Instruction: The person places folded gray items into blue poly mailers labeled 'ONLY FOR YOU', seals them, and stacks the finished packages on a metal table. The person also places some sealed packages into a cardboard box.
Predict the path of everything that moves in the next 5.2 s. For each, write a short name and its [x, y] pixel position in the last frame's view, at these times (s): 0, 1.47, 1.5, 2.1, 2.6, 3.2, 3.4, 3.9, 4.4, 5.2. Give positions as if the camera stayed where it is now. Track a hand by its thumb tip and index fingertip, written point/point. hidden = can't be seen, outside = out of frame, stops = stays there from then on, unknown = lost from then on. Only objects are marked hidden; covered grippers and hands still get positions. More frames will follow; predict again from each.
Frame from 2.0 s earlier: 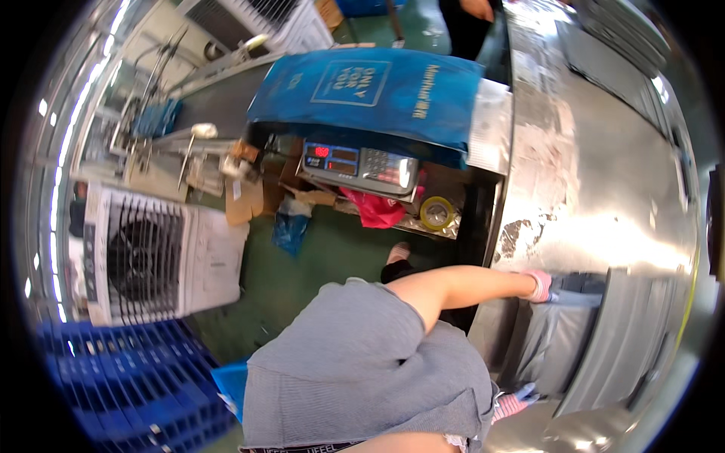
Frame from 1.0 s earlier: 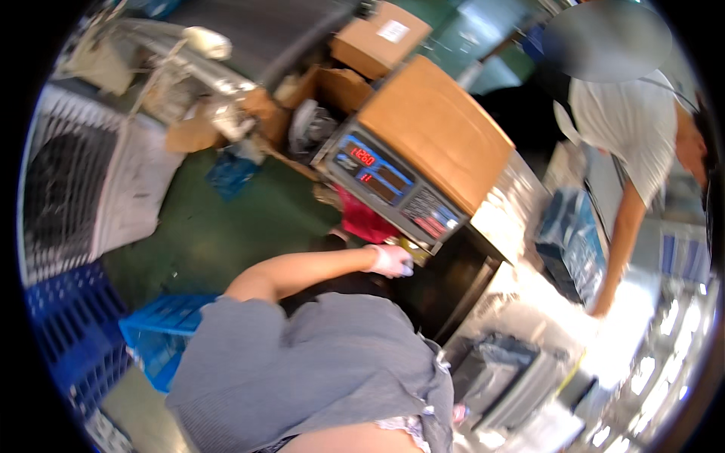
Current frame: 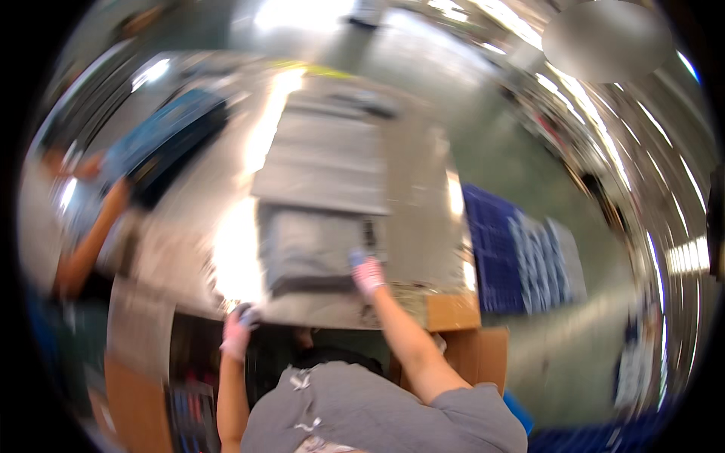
filled gray mailer package: [317, 247] [376, 209] [381, 211] [476, 209] [446, 195] [432, 170] stops
bunch of flat gray mailers: [323, 159] [323, 159] [323, 159] [323, 159] [323, 159] [296, 172] [301, 159] [292, 160] [316, 127] [313, 124]
left hand: [250, 310]/[252, 305] [305, 228]/[334, 242] [307, 227]/[336, 241] [429, 239]/[439, 243] [369, 200]/[365, 191] [300, 202]/[297, 195] [314, 217]/[311, 207] [314, 227]/[313, 215] [318, 192]/[318, 189] [317, 197]/[314, 196]
right hand: [353, 265]/[359, 266] [407, 215]/[425, 198] [406, 223]/[428, 203] [522, 309]/[534, 267] [436, 244]/[452, 231] [404, 188]/[410, 181] [351, 152]/[353, 159] [313, 150]/[313, 152] [366, 74]/[380, 73] [340, 137]/[339, 138]

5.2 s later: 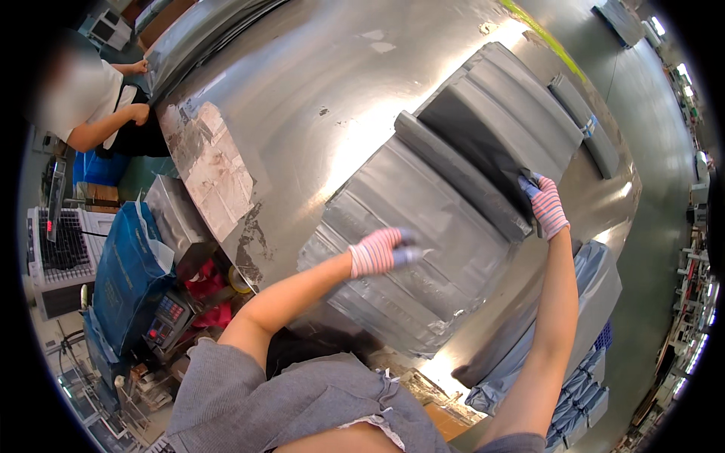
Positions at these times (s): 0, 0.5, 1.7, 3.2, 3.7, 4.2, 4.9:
bunch of flat gray mailers: [493, 142] [490, 144] [432, 228] [344, 263] stops
blue ONLY FOR YOU pack: [128, 277] [128, 277] [128, 277] [128, 277] [155, 256] [194, 206] [241, 172]
left hand: [414, 258]/[417, 247] [442, 178]/[452, 169] [373, 252]/[378, 243] [180, 266]/[179, 259] [109, 311]/[111, 323] [128, 272]/[135, 268] [179, 266]/[173, 214]
right hand: [520, 181]/[518, 180] [530, 170]/[534, 173] [438, 265]/[435, 249] [427, 300]/[441, 282] [282, 277]/[287, 265] [245, 253]/[250, 243] [296, 205]/[286, 200]

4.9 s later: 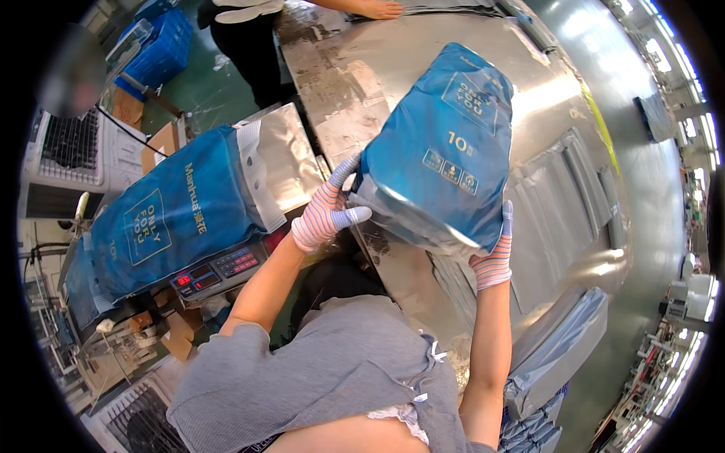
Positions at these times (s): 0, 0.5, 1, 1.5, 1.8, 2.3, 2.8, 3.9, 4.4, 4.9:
blue ONLY FOR YOU pack: [442, 153] [477, 153] [494, 157] [496, 159] [492, 159] [493, 160] [492, 160] [487, 156] [477, 154] [479, 156]
left hand: [368, 214]/[364, 156] [412, 182]/[416, 160] [438, 179]/[441, 166] [437, 181]/[443, 170] [440, 203]/[445, 177] [432, 202]/[439, 195] [424, 200]/[428, 193] [417, 191]/[420, 187] [427, 200]/[431, 188] [411, 203]/[420, 203]
right hand: [506, 204]/[477, 194] [562, 201]/[519, 179] [561, 239]/[537, 206] [522, 259]/[534, 237] [525, 260]/[532, 246] [526, 262]/[533, 253] [520, 255]/[527, 248] [527, 257]/[517, 240] [519, 255]/[510, 229] [523, 260]/[517, 244]

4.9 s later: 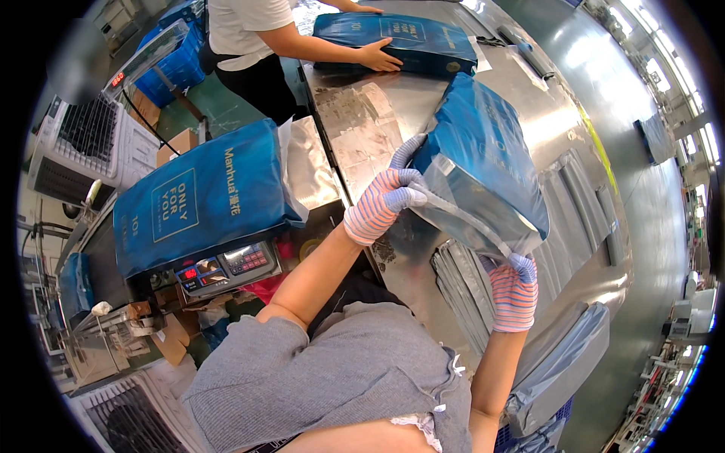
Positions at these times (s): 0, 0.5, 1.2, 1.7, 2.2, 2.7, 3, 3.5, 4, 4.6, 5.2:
blue ONLY FOR YOU pack: [478, 164] [473, 168] [535, 257] [537, 314] outside hidden hidden hidden hidden hidden hidden
blue ONLY FOR YOU pack: [202, 202] [202, 202] [202, 202] [202, 202] [202, 202] [202, 202] [202, 202] [329, 182] [397, 191] [475, 220] [507, 234]
left hand: [417, 197]/[425, 198] [406, 147]/[422, 157] [498, 190]/[513, 193] [501, 238]/[510, 253] [562, 388]/[559, 397] outside [506, 404]/[505, 405] [260, 154]/[237, 141] [343, 164]/[329, 150] [424, 242]/[429, 224] [450, 233]/[456, 226]
right hand: [521, 256]/[514, 242] [495, 270]/[503, 237] [524, 350]/[544, 332] [510, 396]/[516, 394] outside outside [531, 444]/[530, 443] [398, 273]/[384, 265] [419, 225]/[404, 217] [541, 250]/[523, 233] [521, 278]/[542, 252]

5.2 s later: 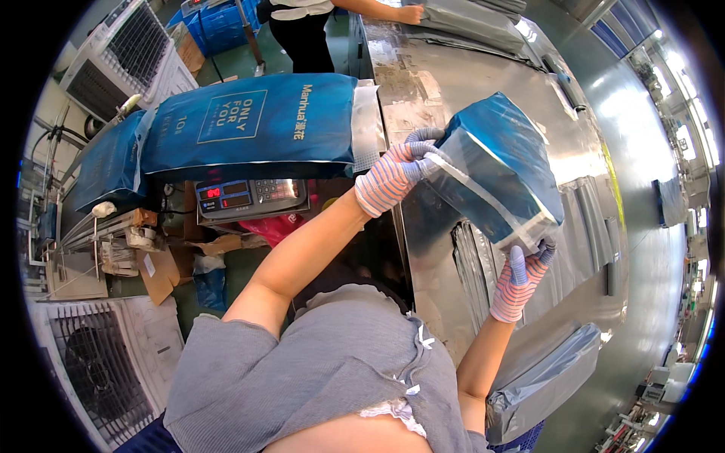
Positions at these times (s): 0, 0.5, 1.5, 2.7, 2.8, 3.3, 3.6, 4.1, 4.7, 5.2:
blue ONLY FOR YOU pack: [498, 170] [512, 185] [468, 209] [388, 277] [386, 299] [348, 321] [318, 329] stops
gray poly mailer: hidden hidden hidden hidden hidden [507, 255] [497, 265] [475, 308] [462, 291] [352, 310]
left hand: [435, 164]/[443, 159] [447, 204]/[453, 180] [378, 222]/[382, 226] [324, 251]/[367, 227] [325, 272]/[363, 250] [311, 268]/[309, 272] [398, 242]/[415, 231] [401, 224]/[415, 217] [351, 242]/[351, 238] [232, 273]/[239, 265]
right hand: [516, 250]/[545, 227] [531, 255]/[536, 240] [450, 327]/[448, 322] [318, 348]/[377, 341] [312, 352]/[358, 345] [460, 350]/[472, 345] [467, 348]/[472, 348] [408, 378]/[415, 378] [384, 357]/[388, 353] [260, 365]/[265, 360]

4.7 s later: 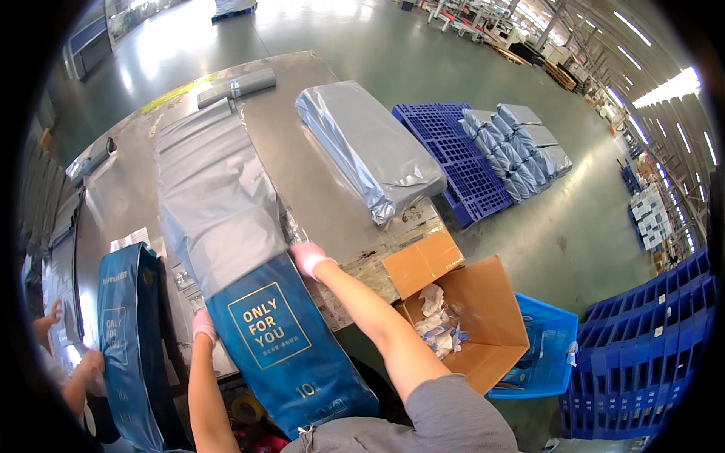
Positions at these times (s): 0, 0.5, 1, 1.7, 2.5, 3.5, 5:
gray poly mailer: [221, 210] [254, 295] [240, 258] [258, 273] [248, 298] [264, 308] [243, 254]
left hand: [214, 310]/[215, 313] [275, 417]/[268, 413] [292, 377]/[294, 378] [264, 393]/[267, 397] [280, 401]/[286, 401] [272, 407]/[275, 395] [197, 352]/[203, 349]
right hand: [293, 257]/[293, 256] [363, 374]/[357, 371] [277, 349]/[280, 344] [371, 341]/[370, 340] [288, 387]/[279, 383] [477, 365]/[475, 360] [345, 267]/[340, 267]

